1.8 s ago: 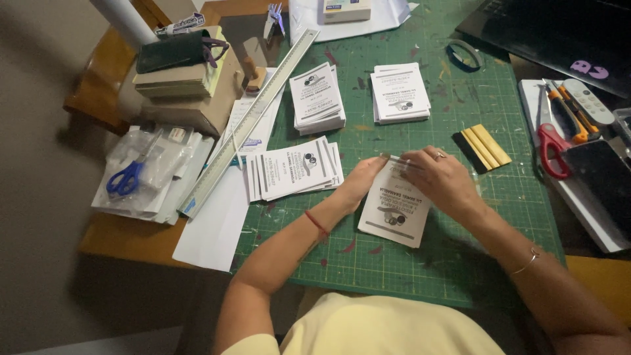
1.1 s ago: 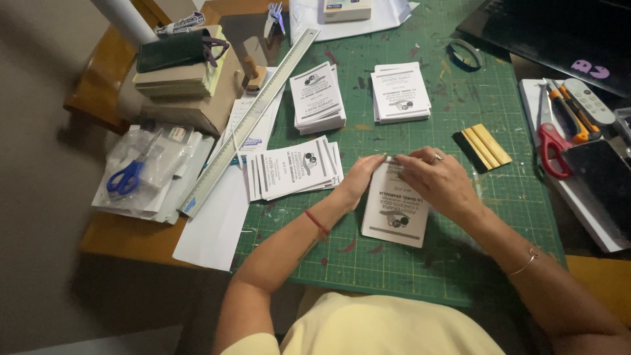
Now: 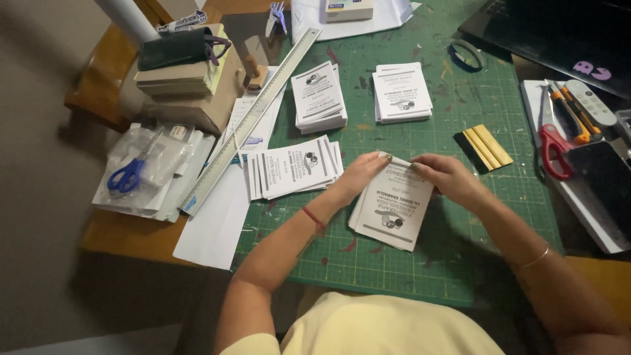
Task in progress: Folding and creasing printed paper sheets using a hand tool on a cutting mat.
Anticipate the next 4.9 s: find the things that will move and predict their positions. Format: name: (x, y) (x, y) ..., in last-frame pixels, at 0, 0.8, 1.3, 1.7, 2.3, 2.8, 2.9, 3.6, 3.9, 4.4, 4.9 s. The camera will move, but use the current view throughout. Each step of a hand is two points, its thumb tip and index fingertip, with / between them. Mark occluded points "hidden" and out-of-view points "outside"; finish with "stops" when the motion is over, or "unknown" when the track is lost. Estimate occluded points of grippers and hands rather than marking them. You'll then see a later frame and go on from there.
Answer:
bunch of printed paper sheets: (393, 204) (408, 180) (406, 181) stops
yellow squeegee with black edge: (484, 149) (484, 149) (484, 149) (479, 139) (476, 143) (448, 150) (436, 158) (424, 166) (435, 182) (472, 155) (475, 150)
left hand: (388, 159)/(397, 171) (392, 180)/(396, 167) (386, 181)/(395, 168) (377, 173)/(381, 164) (389, 165)/(413, 152) (398, 163)/(411, 155) (398, 165)/(410, 156) (395, 167)/(413, 158) (397, 167)/(413, 158) (399, 124)/(406, 110) (404, 116)/(402, 102)
right hand: (416, 169)/(405, 169) (439, 152)/(437, 169) (438, 163)/(432, 168) (471, 162)/(484, 144) (475, 166)/(488, 133) (455, 157)/(451, 146) (441, 159)/(436, 153) (424, 164)/(423, 162) (442, 181)/(433, 180) (479, 149)/(473, 150) (486, 150)/(472, 144)

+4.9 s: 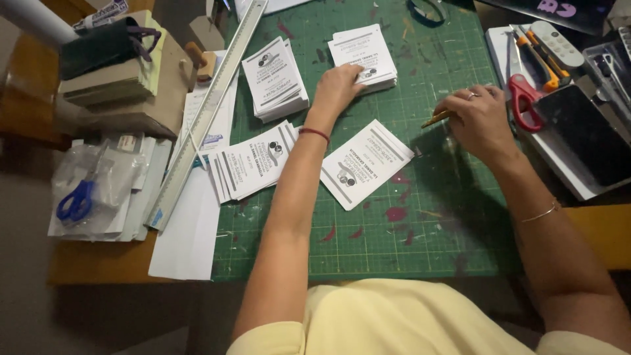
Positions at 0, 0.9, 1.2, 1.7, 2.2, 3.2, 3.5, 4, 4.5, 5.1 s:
yellow squeegee with black edge: (438, 118) (460, 143) stops
bunch of printed paper sheets: (363, 56) (401, 63) (390, 101) (388, 150) (387, 163) (403, 116) (397, 122) (403, 119) (401, 124) (402, 131)
left hand: (365, 87)/(361, 72) (380, 88)/(395, 69) (415, 142)/(423, 129) (382, 145)/(385, 127) (383, 144)/(394, 135) (379, 117)/(385, 104) (377, 119)/(382, 106) (391, 132)/(383, 97) (378, 113)/(389, 100) (382, 116)/(394, 109)
right hand: (451, 114)/(437, 109) (421, 122)/(418, 88) (433, 110)/(413, 119) (418, 133)/(410, 150) (419, 124)/(408, 130) (430, 117)/(418, 95) (423, 119)/(411, 97) (413, 125)/(430, 83) (434, 116)/(422, 95) (426, 108)/(426, 105)

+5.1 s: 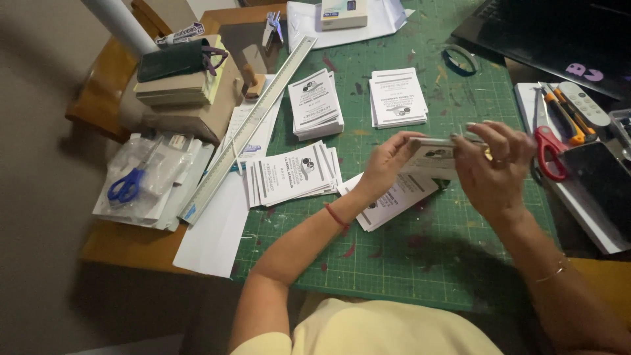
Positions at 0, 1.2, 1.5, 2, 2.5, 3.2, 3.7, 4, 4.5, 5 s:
bunch of printed paper sheets: (436, 158) (431, 162) (435, 177) (424, 183) (422, 181) (418, 189) (415, 189) (414, 190) (406, 194) (403, 193)
left hand: (416, 145)/(427, 141) (421, 160)/(429, 151) (428, 163)/(432, 152) (420, 162)/(425, 163) (420, 165)/(423, 164) (417, 171)/(420, 169) (416, 162)/(417, 169) (416, 162)/(417, 172) (416, 168)/(419, 173) (412, 171)/(415, 179)
right hand: (457, 143)/(458, 140) (449, 152)/(447, 147) (454, 146)/(459, 135) (447, 154)/(450, 137) (445, 157)/(448, 138) (435, 168)/(433, 146) (428, 173)/(427, 148) (428, 173)/(428, 150) (441, 165)/(427, 168) (439, 166)/(424, 175)

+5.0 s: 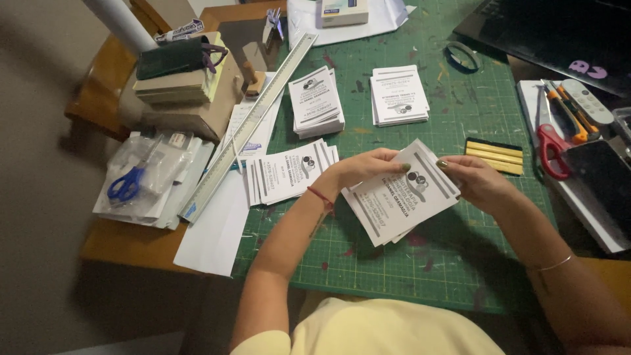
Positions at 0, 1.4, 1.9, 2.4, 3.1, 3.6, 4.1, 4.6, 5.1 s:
yellow squeegee with black edge: (495, 156) (495, 156) (495, 156) (477, 151) (486, 147) (492, 146) (496, 129) (434, 150) (456, 178)
left hand: (413, 169)/(416, 177) (411, 166)/(418, 162) (407, 174)/(410, 159) (400, 165)/(399, 163) (401, 169)/(402, 142) (400, 168)/(412, 150) (403, 171)/(413, 152) (399, 174)/(411, 159) (399, 174)/(411, 159)
right hand: (441, 164)/(426, 173) (437, 165)/(429, 167) (435, 170)/(432, 157) (475, 173)/(476, 151) (481, 172)/(492, 142) (478, 170)/(493, 145) (494, 146)/(481, 137) (421, 162)/(421, 158) (449, 182)/(442, 183)

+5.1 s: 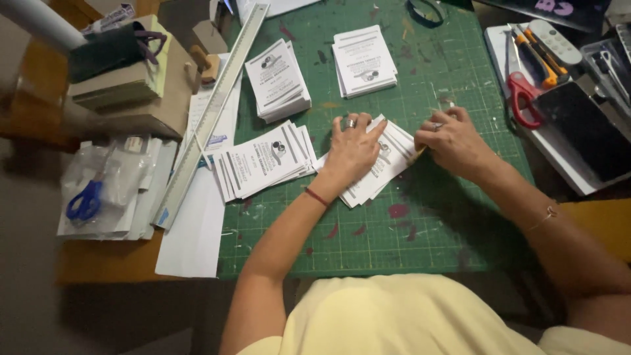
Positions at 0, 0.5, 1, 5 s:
yellow squeegee with black edge: (418, 153) (403, 144) (385, 126) (387, 125)
left hand: (374, 145)/(385, 127) (370, 142)/(383, 119) (372, 141)/(374, 106) (371, 149)/(379, 127)
right hand: (426, 146)/(418, 149) (414, 145)/(409, 136) (399, 127)/(397, 122) unknown

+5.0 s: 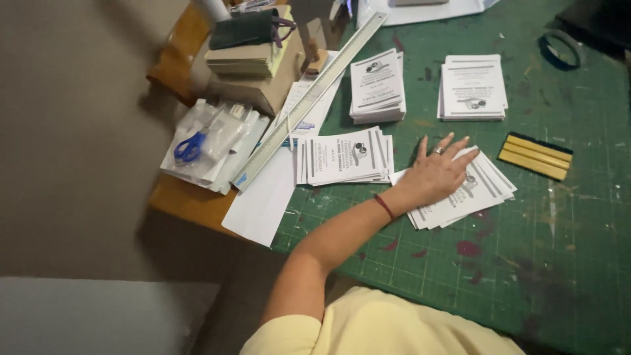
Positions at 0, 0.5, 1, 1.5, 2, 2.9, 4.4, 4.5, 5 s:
bunch of printed paper sheets: (472, 87) (472, 87) (472, 87) (472, 87) (474, 80) (474, 79) (478, 151) (471, 156) (471, 158)
left hand: (462, 172)/(477, 153) (461, 173)/(478, 153) (465, 169)/(483, 150) (468, 164)/(480, 146) (465, 164)/(480, 144) (464, 163)/(474, 150) (448, 148)/(450, 128) (440, 151)/(443, 126) (446, 185)/(459, 150)

